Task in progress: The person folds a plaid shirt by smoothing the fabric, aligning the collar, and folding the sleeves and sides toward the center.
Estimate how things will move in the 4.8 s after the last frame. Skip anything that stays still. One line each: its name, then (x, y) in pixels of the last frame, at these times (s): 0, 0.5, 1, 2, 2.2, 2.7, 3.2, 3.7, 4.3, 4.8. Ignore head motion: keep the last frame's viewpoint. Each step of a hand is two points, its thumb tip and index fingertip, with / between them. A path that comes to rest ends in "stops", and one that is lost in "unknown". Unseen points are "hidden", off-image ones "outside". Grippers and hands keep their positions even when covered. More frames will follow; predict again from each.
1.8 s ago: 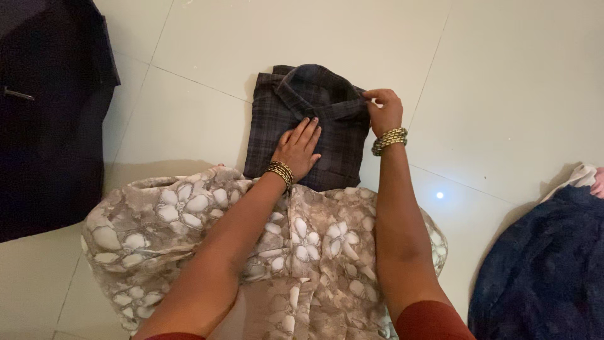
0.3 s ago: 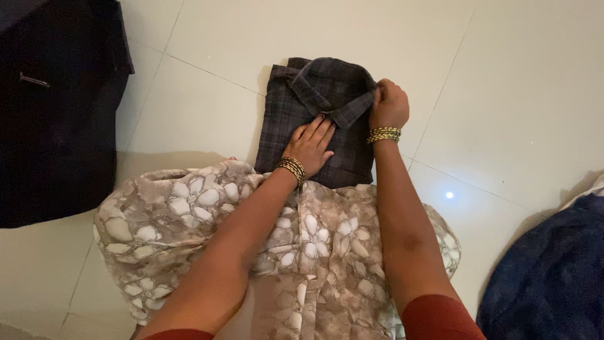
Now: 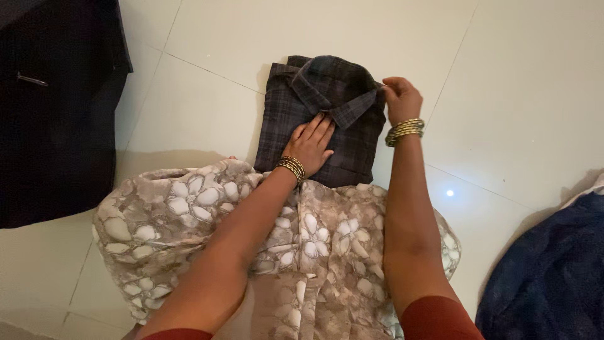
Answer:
left hand: (332, 153)/(332, 123) (331, 153)/(331, 123) (329, 145)/(353, 127) (330, 148)/(338, 117) stops
right hand: (386, 86)/(386, 80) (366, 91)/(365, 84) (358, 100)/(369, 74) (382, 111)/(391, 98) (385, 116)/(387, 109) (388, 112)/(384, 107) (386, 103)/(384, 99) (383, 105)/(386, 106) (387, 101)/(390, 101) (391, 109)/(382, 94)

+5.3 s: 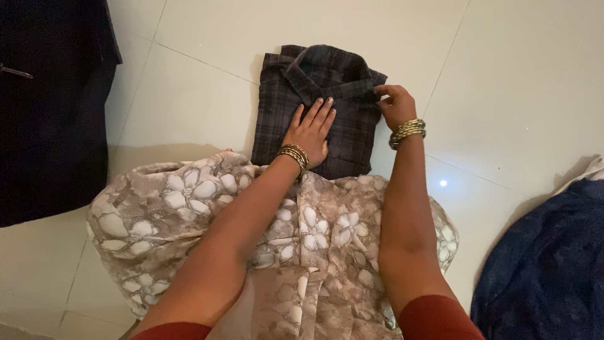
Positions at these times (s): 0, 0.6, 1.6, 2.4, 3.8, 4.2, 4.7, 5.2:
left hand: (324, 143)/(333, 109) (323, 143)/(333, 110) (325, 142)/(334, 109) (325, 145)/(334, 113) (321, 148)/(330, 120) (321, 184)/(333, 152) (331, 180)/(344, 157) (329, 177)/(338, 163)
right hand: (379, 103)/(375, 91) (390, 92)/(390, 86) (334, 130)/(344, 109) (377, 91)/(398, 75) (392, 124)/(385, 120) (390, 108)/(387, 107) (385, 106)/(384, 98) (395, 99)/(392, 99)

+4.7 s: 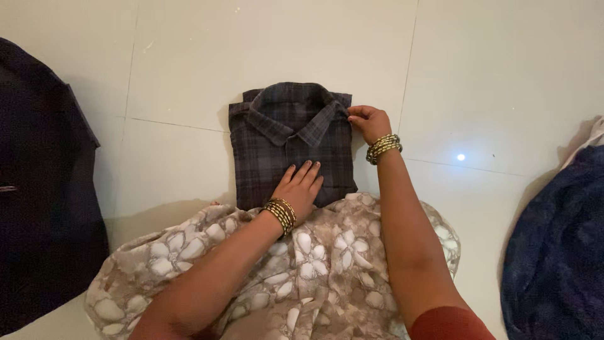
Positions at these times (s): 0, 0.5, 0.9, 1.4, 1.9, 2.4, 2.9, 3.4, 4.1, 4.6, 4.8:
dark plaid shirt: (292, 145) (294, 143) (293, 142) (294, 140) (292, 137) (298, 132) stops
left hand: (312, 199)/(321, 175) (310, 197)/(317, 181) (310, 197)/(317, 181) (315, 199)/(318, 181) (341, 108)/(317, 100) (324, 87)/(307, 89) (348, 73)/(345, 79) (349, 88)/(348, 89) (345, 93)/(351, 88) (338, 79)/(347, 81) (347, 76)/(350, 77)
right hand: (350, 118)/(349, 111) (358, 109)/(355, 110) (353, 104)/(352, 103) (356, 112)/(354, 113) (354, 104)/(355, 105) (359, 97)/(356, 111) (350, 131)/(359, 122) (350, 132)/(362, 124) (353, 120)/(364, 115) (354, 120)/(366, 118) (353, 114)/(366, 116)

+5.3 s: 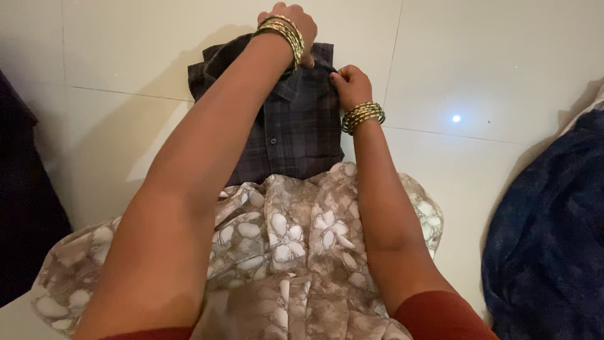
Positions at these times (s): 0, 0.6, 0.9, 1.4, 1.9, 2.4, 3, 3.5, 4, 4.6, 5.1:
dark plaid shirt: (273, 109) (263, 111) (261, 123) (271, 123) (268, 125) (273, 120) (264, 122) (262, 115) (265, 110) (260, 127) (271, 123)
left hand: (311, 61)/(295, 39) (301, 90)/(300, 80) (282, 140)/(278, 124) (280, 161)/(264, 132) (223, 122)/(189, 98) (230, 114)/(206, 81) (224, 101)/(232, 81) (234, 86)/(239, 87) (254, 88)/(252, 72) (222, 103)/(212, 91) (278, 177)/(275, 146)
right hand: (331, 75)/(338, 80) (312, 96)/(309, 87) (300, 109)/(309, 80) (280, 149)/(287, 123) (279, 152)/(284, 124) (284, 153)/(289, 125) (303, 113)/(295, 106) (304, 100)/(297, 99) (291, 108)/(276, 81) (300, 128)/(291, 98) (286, 173)/(284, 145)

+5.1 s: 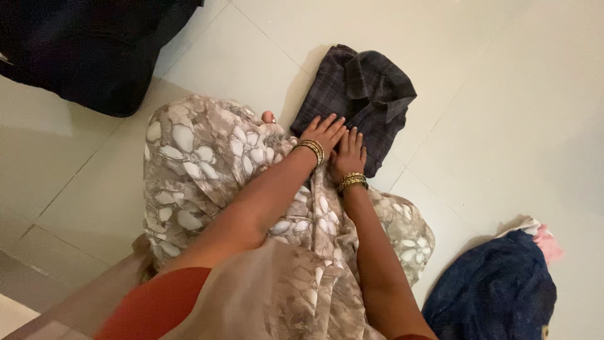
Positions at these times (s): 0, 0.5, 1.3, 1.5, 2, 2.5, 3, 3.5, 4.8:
left hand: (333, 148)/(346, 125) (318, 143)/(333, 118) (339, 132)/(332, 95) (333, 130)/(322, 96) (314, 113)/(305, 92) (353, 91)/(357, 87) (359, 90)/(357, 89) (376, 84)/(373, 87) (378, 118)/(381, 100)
right hand: (335, 150)/(349, 129) (348, 145)/(369, 135) (360, 139)/(376, 128) (360, 140)/(378, 132) (368, 141)/(384, 134) (388, 127)/(400, 114) (387, 114)/(392, 120) (374, 109)/(387, 95) (354, 123)/(363, 110)

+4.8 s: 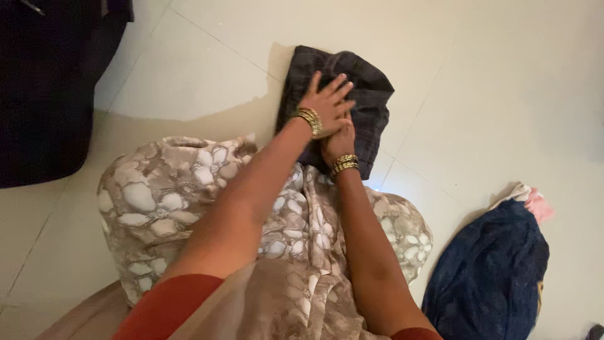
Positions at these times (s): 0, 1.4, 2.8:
left hand: (351, 121)/(353, 100) (322, 150)/(324, 119) (304, 112)/(283, 98)
right hand: (328, 125)/(336, 109) (326, 143)/(342, 125) (351, 133)/(350, 125)

